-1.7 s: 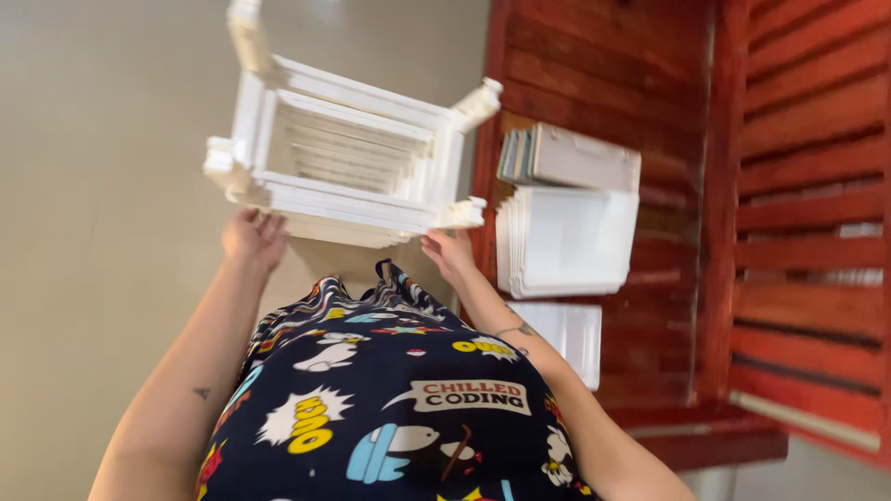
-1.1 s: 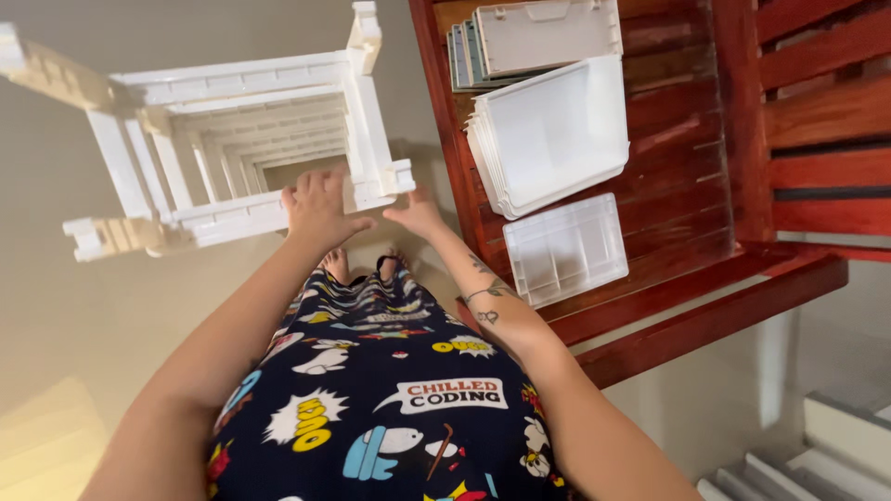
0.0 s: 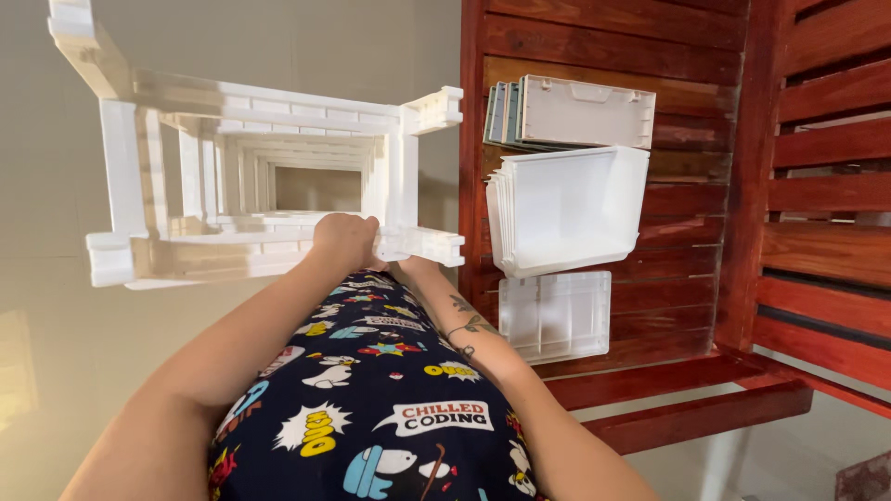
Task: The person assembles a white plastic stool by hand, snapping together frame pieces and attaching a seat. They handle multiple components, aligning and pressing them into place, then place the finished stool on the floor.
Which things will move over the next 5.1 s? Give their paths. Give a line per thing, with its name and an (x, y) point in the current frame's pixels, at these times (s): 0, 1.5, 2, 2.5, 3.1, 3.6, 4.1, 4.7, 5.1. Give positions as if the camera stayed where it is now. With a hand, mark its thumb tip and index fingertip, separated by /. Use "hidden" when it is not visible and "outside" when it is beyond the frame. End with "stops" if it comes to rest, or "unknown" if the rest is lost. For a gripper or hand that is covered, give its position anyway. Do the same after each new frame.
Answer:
white plastic frame tier with four posts: (258, 174) (249, 187) (308, 185) (341, 140) (248, 170) (276, 177) (285, 181) (279, 183) (291, 180)
left hand: (385, 270)/(364, 235) (384, 296)/(371, 242) (322, 311)/(303, 279) (212, 258)/(235, 230) (156, 211)/(152, 195) (181, 196)/(171, 185) (191, 195)/(183, 184) (113, 226)/(173, 211) (157, 223)/(183, 225)
right hand: (389, 241)/(394, 227) (398, 240)/(400, 221) (413, 208)/(386, 177) (322, 246)/(343, 207) (394, 223)/(403, 175) (396, 236)/(409, 217) (399, 239)/(414, 225) (397, 245)/(415, 232) (398, 248)/(420, 234)

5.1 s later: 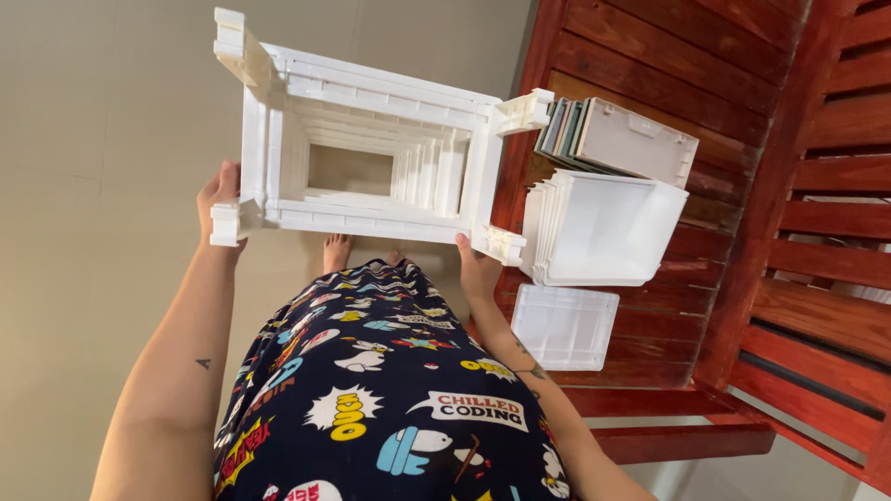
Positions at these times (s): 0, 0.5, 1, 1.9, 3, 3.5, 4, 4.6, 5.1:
white plastic frame tier with four posts: (369, 150) (360, 153) (354, 153) (358, 147) (356, 151) (362, 177) (351, 173) (366, 174) (356, 179)
left hand: (226, 167)/(247, 173) (413, 250)/(403, 238) (453, 231)/(497, 183) (449, 141)/(474, 100) (455, 135)/(477, 95) (519, 136)/(496, 142) (519, 127)/(498, 123) (513, 101)/(516, 91) (454, 235)/(435, 242)
right hand: (460, 237)/(480, 227) (495, 232)/(482, 219) (473, 212)/(462, 216) (481, 137)/(475, 138) (480, 132)/(472, 140) (481, 174)/(475, 178) (474, 171)/(492, 159) (482, 173)/(494, 164) (468, 219)/(461, 239)

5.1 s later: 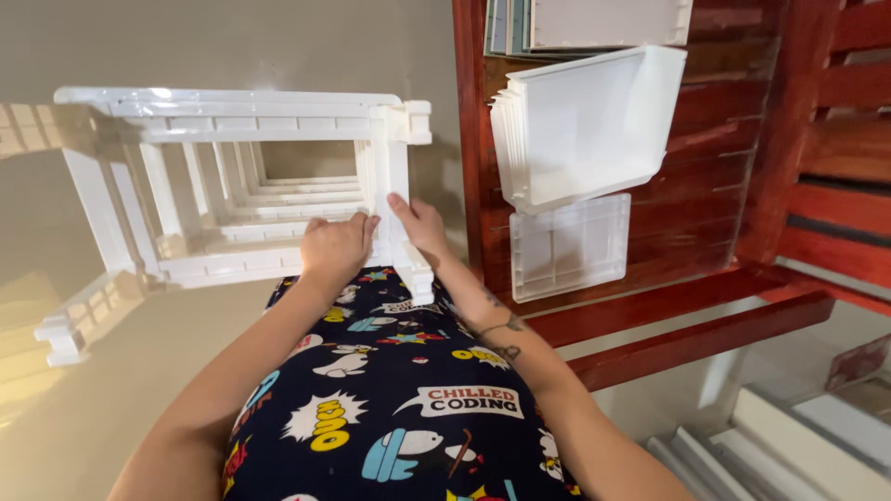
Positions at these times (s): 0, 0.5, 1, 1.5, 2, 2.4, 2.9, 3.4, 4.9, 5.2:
white plastic frame tier with four posts: (244, 192) (246, 180) (191, 217) (209, 189) (212, 186) (255, 185) (267, 189) (279, 194) (276, 184) (272, 185)
left hand: (376, 223)/(360, 235) (371, 210)/(353, 231) (208, 279)/(209, 272) (213, 268)/(194, 250) (235, 254)/(234, 241) (68, 223)/(104, 211) (130, 195)/(176, 188) (173, 191)/(159, 170) (182, 151)/(166, 145) (177, 147)/(134, 142)
right hand: (393, 198)/(399, 218) (392, 188)/(400, 220) (247, 251)/(246, 192) (209, 264)/(177, 201) (180, 245)/(184, 204) (176, 198)/(186, 201) (155, 226)/(179, 224) (169, 165)/(207, 171) (108, 80)/(144, 97) (108, 88)/(145, 101)

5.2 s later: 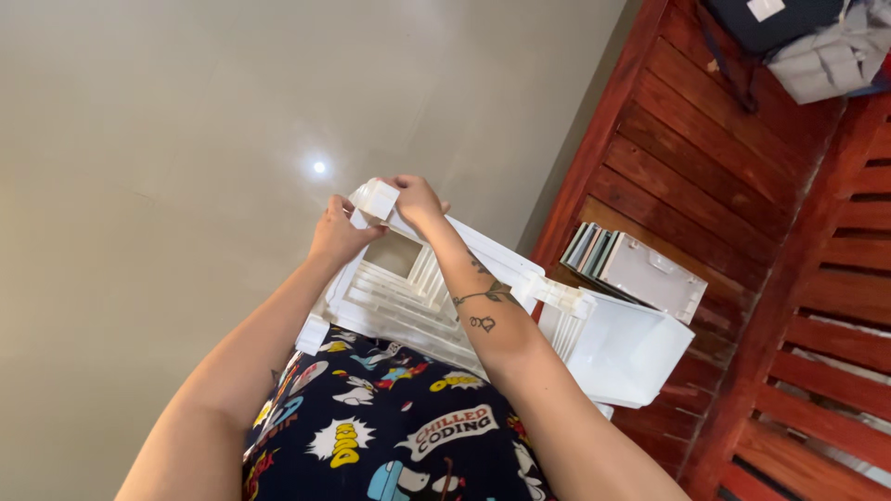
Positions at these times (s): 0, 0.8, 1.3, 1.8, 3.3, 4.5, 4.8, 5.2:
white plastic frame tier with four posts: (432, 289) (426, 294) (432, 260) (446, 285) hidden (424, 333) stops
white rectangular plastic top panel: (603, 412) (603, 412) (603, 412) (603, 412) (589, 421) outside outside (313, 397)
left hand: (385, 231)/(347, 208) (307, 223)/(321, 223) (352, 292)/(364, 288) (426, 355)/(426, 326) (504, 430)/(500, 429) outside/(504, 461) (383, 485)/(392, 440) (191, 358)/(235, 325)
right hand: (379, 180)/(383, 192) (422, 249)/(427, 197) (466, 250)/(499, 226) (444, 297)/(457, 263) (504, 415)/(517, 400) outside outside outside/(424, 466)

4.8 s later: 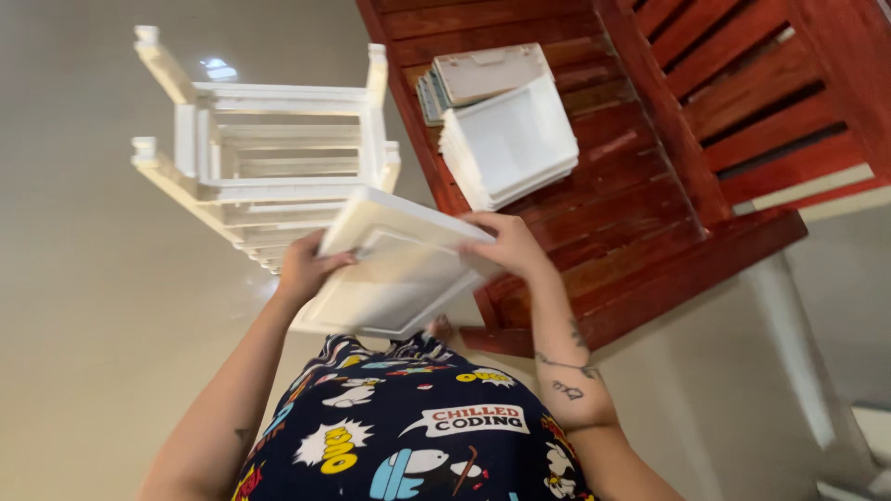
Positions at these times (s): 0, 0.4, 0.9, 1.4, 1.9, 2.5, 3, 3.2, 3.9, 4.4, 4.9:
white rectangular plastic top panel: (394, 267) (239, 212) (252, 297) (221, 270) (308, 145) (351, 130) (293, 116) (296, 114) (294, 113) (282, 117) (289, 102)
left hand: (355, 260)/(344, 239) (165, 270)/(193, 259) (162, 273)/(198, 254) (120, 313)/(129, 291) (180, 183)/(163, 181) (236, 138)/(224, 126) (160, 121)/(156, 119) (171, 121)/(165, 126) (378, 67)/(376, 48) (426, 43)/(407, 58) (425, 45)/(411, 54)
right hand: (463, 249)/(465, 221) (380, 270)/(390, 248) (367, 315)/(366, 317) (379, 268)/(378, 251) (429, 95)/(420, 89) (481, 108)/(468, 110) (419, 87)/(422, 86) (419, 85)/(423, 80) (416, 74)/(416, 77) (410, 79)/(413, 84) (405, 89)/(408, 84)

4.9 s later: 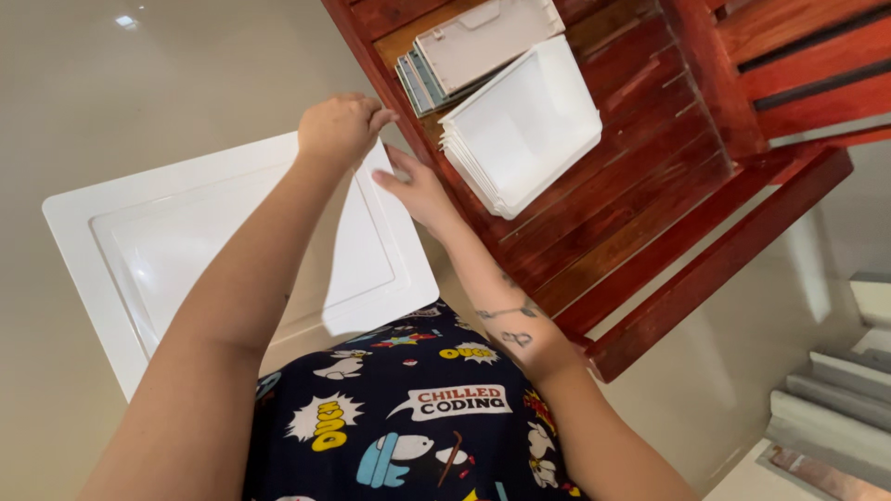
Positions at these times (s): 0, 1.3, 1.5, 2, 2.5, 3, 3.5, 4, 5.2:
white rectangular plastic top panel: (239, 257) (273, 249) (271, 247) (259, 251) (231, 276) (187, 325) (199, 279) (219, 264) (241, 245)
left hand: (394, 112)/(377, 117) (403, 299)/(391, 235) (422, 304)/(390, 230) (414, 306)/(393, 235) (395, 321)/(402, 266) (105, 441)/(86, 426) (144, 337)/(163, 319) (212, 285)/(230, 278) (220, 294)/(214, 275)
right hand: (379, 176)/(382, 151) (398, 277)/(383, 241) (395, 273)/(386, 232) (400, 272)/(387, 233) (395, 271)/(417, 226) (169, 405)/(134, 393) (48, 399)/(84, 384) (58, 389)/(87, 380) (69, 361)/(73, 345)

